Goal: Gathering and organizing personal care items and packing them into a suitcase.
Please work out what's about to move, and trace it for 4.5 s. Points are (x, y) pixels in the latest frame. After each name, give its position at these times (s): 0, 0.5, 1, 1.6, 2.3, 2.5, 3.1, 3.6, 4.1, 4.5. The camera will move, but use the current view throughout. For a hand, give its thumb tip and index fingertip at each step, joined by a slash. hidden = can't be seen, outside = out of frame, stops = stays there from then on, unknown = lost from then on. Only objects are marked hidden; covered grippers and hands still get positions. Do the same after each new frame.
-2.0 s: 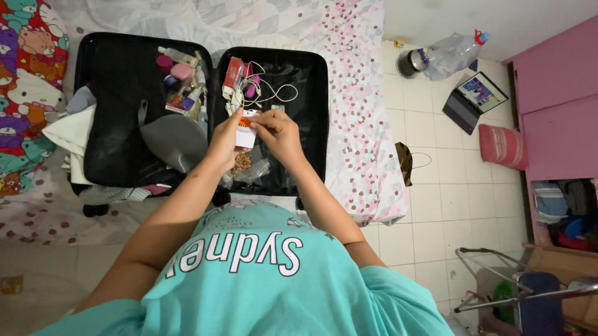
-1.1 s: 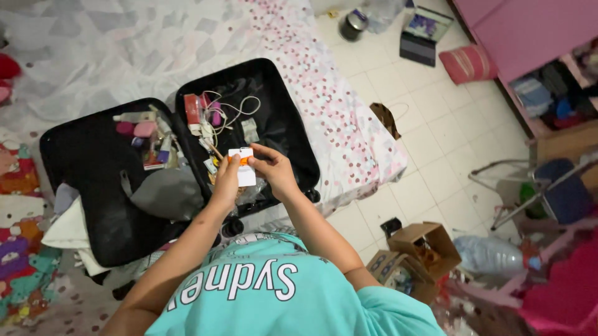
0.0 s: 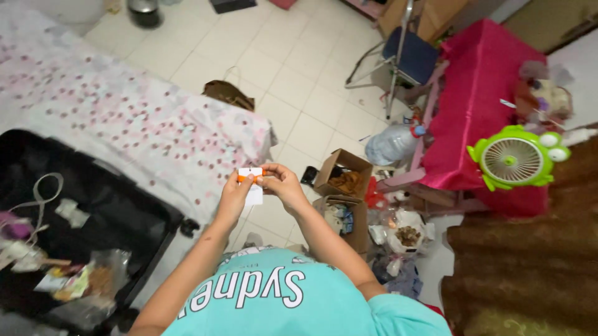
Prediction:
white card with orange clip: (250, 185) (296, 150) (315, 80) (360, 25) outside outside outside outside outside outside
left hand: (250, 175)/(253, 171) (300, 144)/(300, 138) (320, 74)/(321, 69) (361, 20)/(361, 23) outside outside outside outside outside outside
right hand: (260, 179)/(261, 168) (307, 147)/(308, 140) (325, 80)/(326, 80) (371, 21)/(368, 22) outside outside outside outside outside outside

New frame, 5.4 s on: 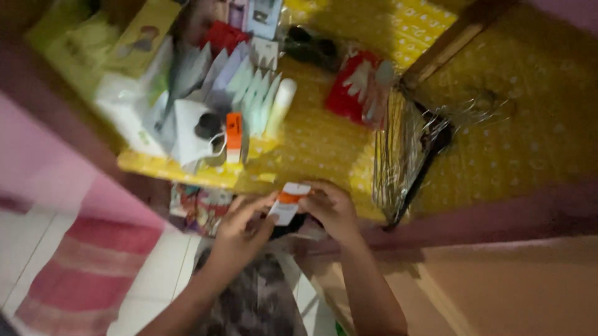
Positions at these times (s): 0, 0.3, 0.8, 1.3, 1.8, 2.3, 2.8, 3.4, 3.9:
white card with orange clip: (289, 203) (303, 180) (307, 160) (319, 141) (308, 76) (281, 55) (265, 53) (262, 48) (262, 48)
left hand: (273, 218)/(272, 197) (287, 193)/(288, 169) (292, 177)/(293, 152) (291, 178)/(291, 156) (298, 172)/(286, 148) (293, 169)/(288, 145) (293, 159)/(283, 127) (284, 163)/(273, 131) (271, 175)/(262, 138)
right hand: (307, 199)/(304, 185) (321, 184)/(321, 167) (322, 163)/(322, 149) (334, 143)/(335, 127) (319, 74)/(323, 59) (289, 50)/(288, 48) (275, 50)/(278, 51) (311, 66)/(319, 60) (304, 160)/(299, 152)

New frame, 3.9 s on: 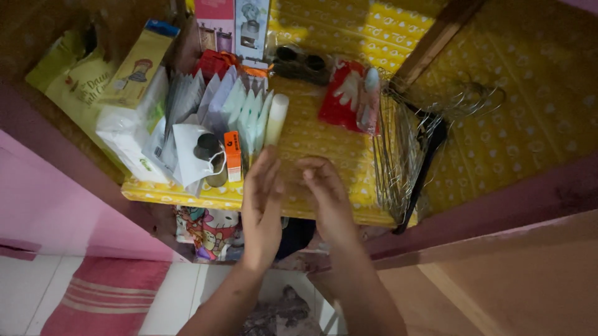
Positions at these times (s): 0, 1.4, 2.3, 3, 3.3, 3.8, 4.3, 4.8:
left hand: (278, 190)/(265, 154) outside outside unknown
right hand: (309, 171)/(303, 164) (117, 333)/(104, 310) outside unknown

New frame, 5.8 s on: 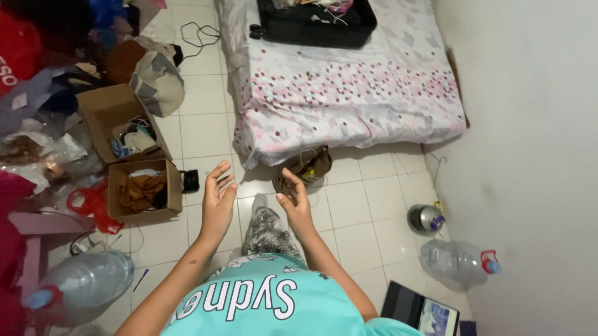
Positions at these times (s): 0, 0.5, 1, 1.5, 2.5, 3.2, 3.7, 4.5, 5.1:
left hand: (234, 186)/(227, 167) (232, 85)/(225, 66) (185, 32)/(179, 19) outside outside outside outside outside outside
right hand: (278, 195)/(285, 174) (258, 80)/(262, 61) (228, 32)/(225, 18) outside outside outside outside outside outside

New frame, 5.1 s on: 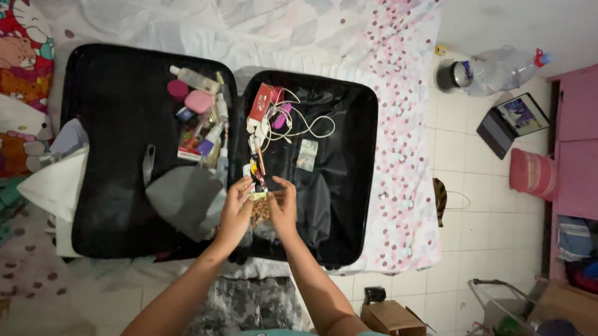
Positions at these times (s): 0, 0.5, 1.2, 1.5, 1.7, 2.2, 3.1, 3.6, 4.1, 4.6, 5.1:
slim bronze cosmetic tube: (261, 161) (261, 161) (261, 161) (261, 161) (257, 149) (254, 152) (260, 184) (266, 225) (269, 239) (285, 251) (270, 262)
left hand: (251, 198)/(248, 182) (244, 166)/(240, 153) (243, 153)/(243, 146) (241, 154)/(241, 148) (240, 153)/(240, 148) (250, 156)/(248, 146) (257, 178)/(251, 163) (251, 242)/(249, 236) (262, 286)/(259, 284) (278, 321)/(266, 297) (262, 332)/(266, 299)
right hand: (268, 194)/(275, 179) (261, 161)/(272, 148) (251, 155)/(257, 143) (250, 151)/(255, 143) (257, 152)/(263, 145) (252, 154)/(258, 147) (264, 189)/(265, 177) (273, 249)/(284, 230) (282, 274)/(294, 245) (297, 285)/(309, 273) (304, 306)/(294, 292)

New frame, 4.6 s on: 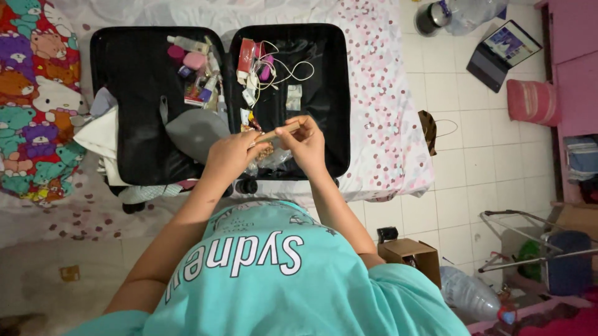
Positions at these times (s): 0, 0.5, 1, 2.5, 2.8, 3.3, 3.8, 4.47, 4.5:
slim bronze cosmetic tube: (276, 133) (264, 143) (262, 144) (328, 189) (381, 222) (455, 278) (476, 269) (542, 254) (546, 254)
left hand: (267, 147)/(258, 138) (258, 154)/(258, 136) (251, 153)/(253, 132) (318, 199)/(320, 188) (371, 235)/(375, 223) (446, 292)/(452, 283) (469, 275)/(473, 269) (527, 251)/(535, 249) (530, 251)/(538, 249)
right hand: (279, 130)/(288, 124) (285, 140)/(279, 138) (279, 141)/(274, 137) (322, 195)/(336, 184) (375, 230)/(387, 218) (448, 285)/(457, 278) (471, 277)/(476, 272) (536, 253)/(538, 248) (540, 253)/(541, 248)

